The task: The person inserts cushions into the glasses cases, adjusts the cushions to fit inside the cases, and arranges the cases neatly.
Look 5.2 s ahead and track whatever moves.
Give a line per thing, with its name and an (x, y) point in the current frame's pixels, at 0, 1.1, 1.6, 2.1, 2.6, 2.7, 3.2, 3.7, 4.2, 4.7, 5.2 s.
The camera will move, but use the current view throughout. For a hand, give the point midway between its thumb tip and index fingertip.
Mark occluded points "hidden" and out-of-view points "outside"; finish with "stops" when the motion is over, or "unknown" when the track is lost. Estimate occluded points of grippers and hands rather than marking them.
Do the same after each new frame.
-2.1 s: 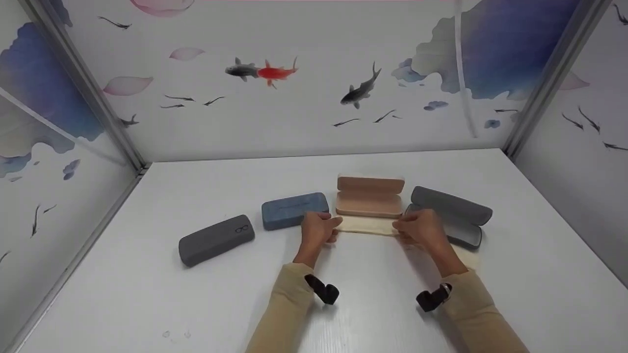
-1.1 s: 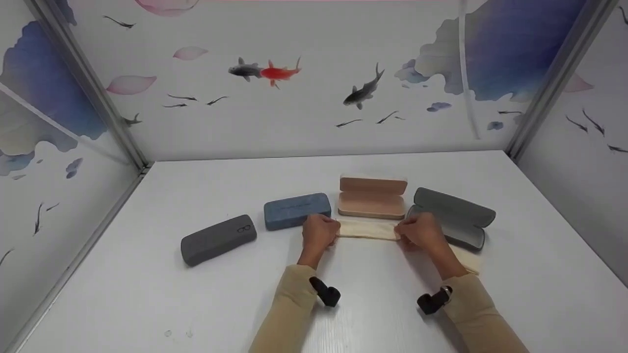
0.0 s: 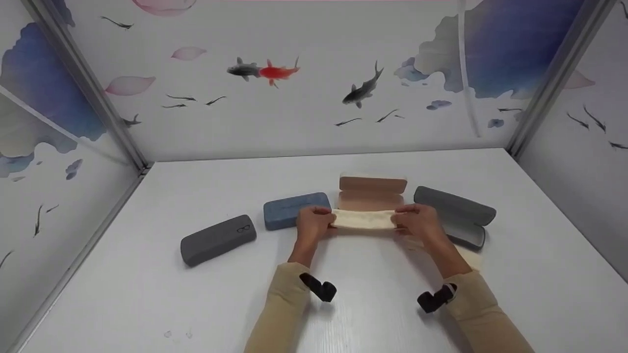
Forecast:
pale yellow folded cloth: (364, 220) (370, 205) stops
left hand: (339, 215) (345, 198) (347, 193) (348, 191) (348, 191) (348, 191) (347, 192) (347, 196) (344, 190) (350, 182) (354, 180)
right hand: (396, 215) (403, 202) (405, 195) (403, 194) (403, 196) (403, 195) (403, 196) (404, 197) (405, 195) (404, 188) (402, 186)

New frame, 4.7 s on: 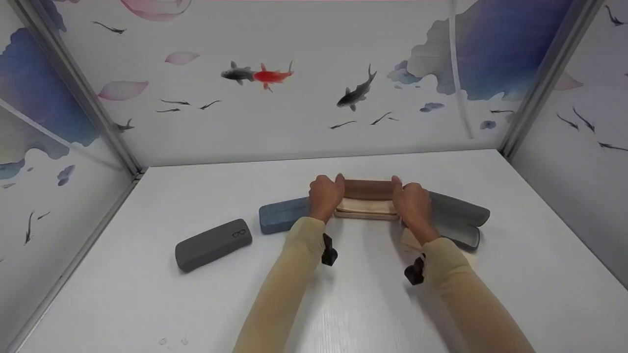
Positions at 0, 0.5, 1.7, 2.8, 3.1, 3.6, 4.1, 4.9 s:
right hand: (399, 190) (397, 188) (397, 186) (400, 186) (400, 187) (399, 190) (398, 192) (394, 203)

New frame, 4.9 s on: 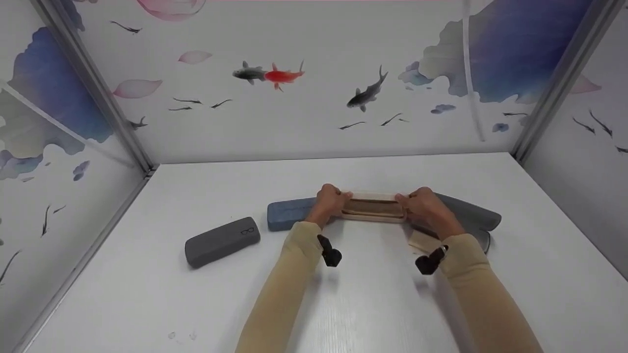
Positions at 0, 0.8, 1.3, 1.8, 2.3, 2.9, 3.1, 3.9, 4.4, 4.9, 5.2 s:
pale yellow folded cloth: (425, 243) (425, 243) (425, 243) (425, 243) (425, 243) (425, 243) (425, 243) (425, 243) (425, 243) (465, 258) (462, 257)
left hand: (353, 198) (350, 200) (351, 202) (350, 207) (348, 207) (356, 188) (368, 192) (412, 224) (409, 232) (418, 235) (416, 239)
right hand: (403, 205) (405, 205) (408, 205) (405, 208) (404, 210) (414, 204) (422, 209) (467, 236) (489, 257) (487, 264) (486, 265)

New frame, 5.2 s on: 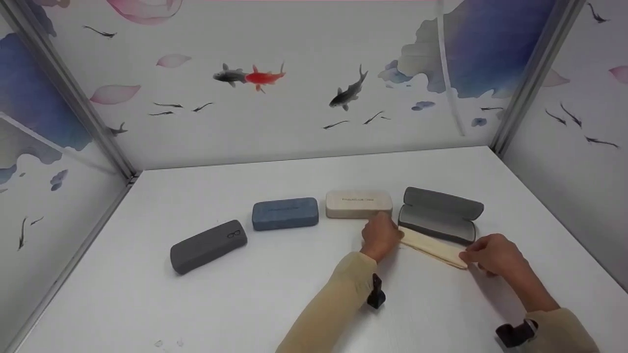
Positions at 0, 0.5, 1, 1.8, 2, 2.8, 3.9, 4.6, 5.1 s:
pale yellow folded cloth: (433, 248) (435, 243) (433, 221) (443, 212) (442, 212) (441, 218) (440, 223) stops
left hand: (401, 233) (403, 231) (401, 210) (410, 203) (410, 203) (409, 208) (407, 210) (400, 196) (413, 194)
right hand: (468, 256) (470, 253) (466, 225) (479, 213) (479, 213) (478, 220) (475, 226) (482, 217) (491, 200)

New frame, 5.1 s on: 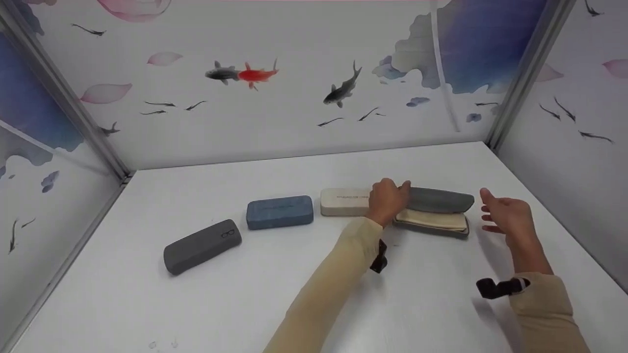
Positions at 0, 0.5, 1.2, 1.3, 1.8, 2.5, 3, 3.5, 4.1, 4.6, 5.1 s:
left hand: (408, 191) (408, 194) (407, 197) (408, 198) (407, 202) (407, 201) (405, 205) (403, 205) (404, 208) stops
right hand: (486, 196) (472, 200) (470, 206) (470, 207) (470, 212) (469, 215) (467, 217) (467, 221) (469, 224) stops

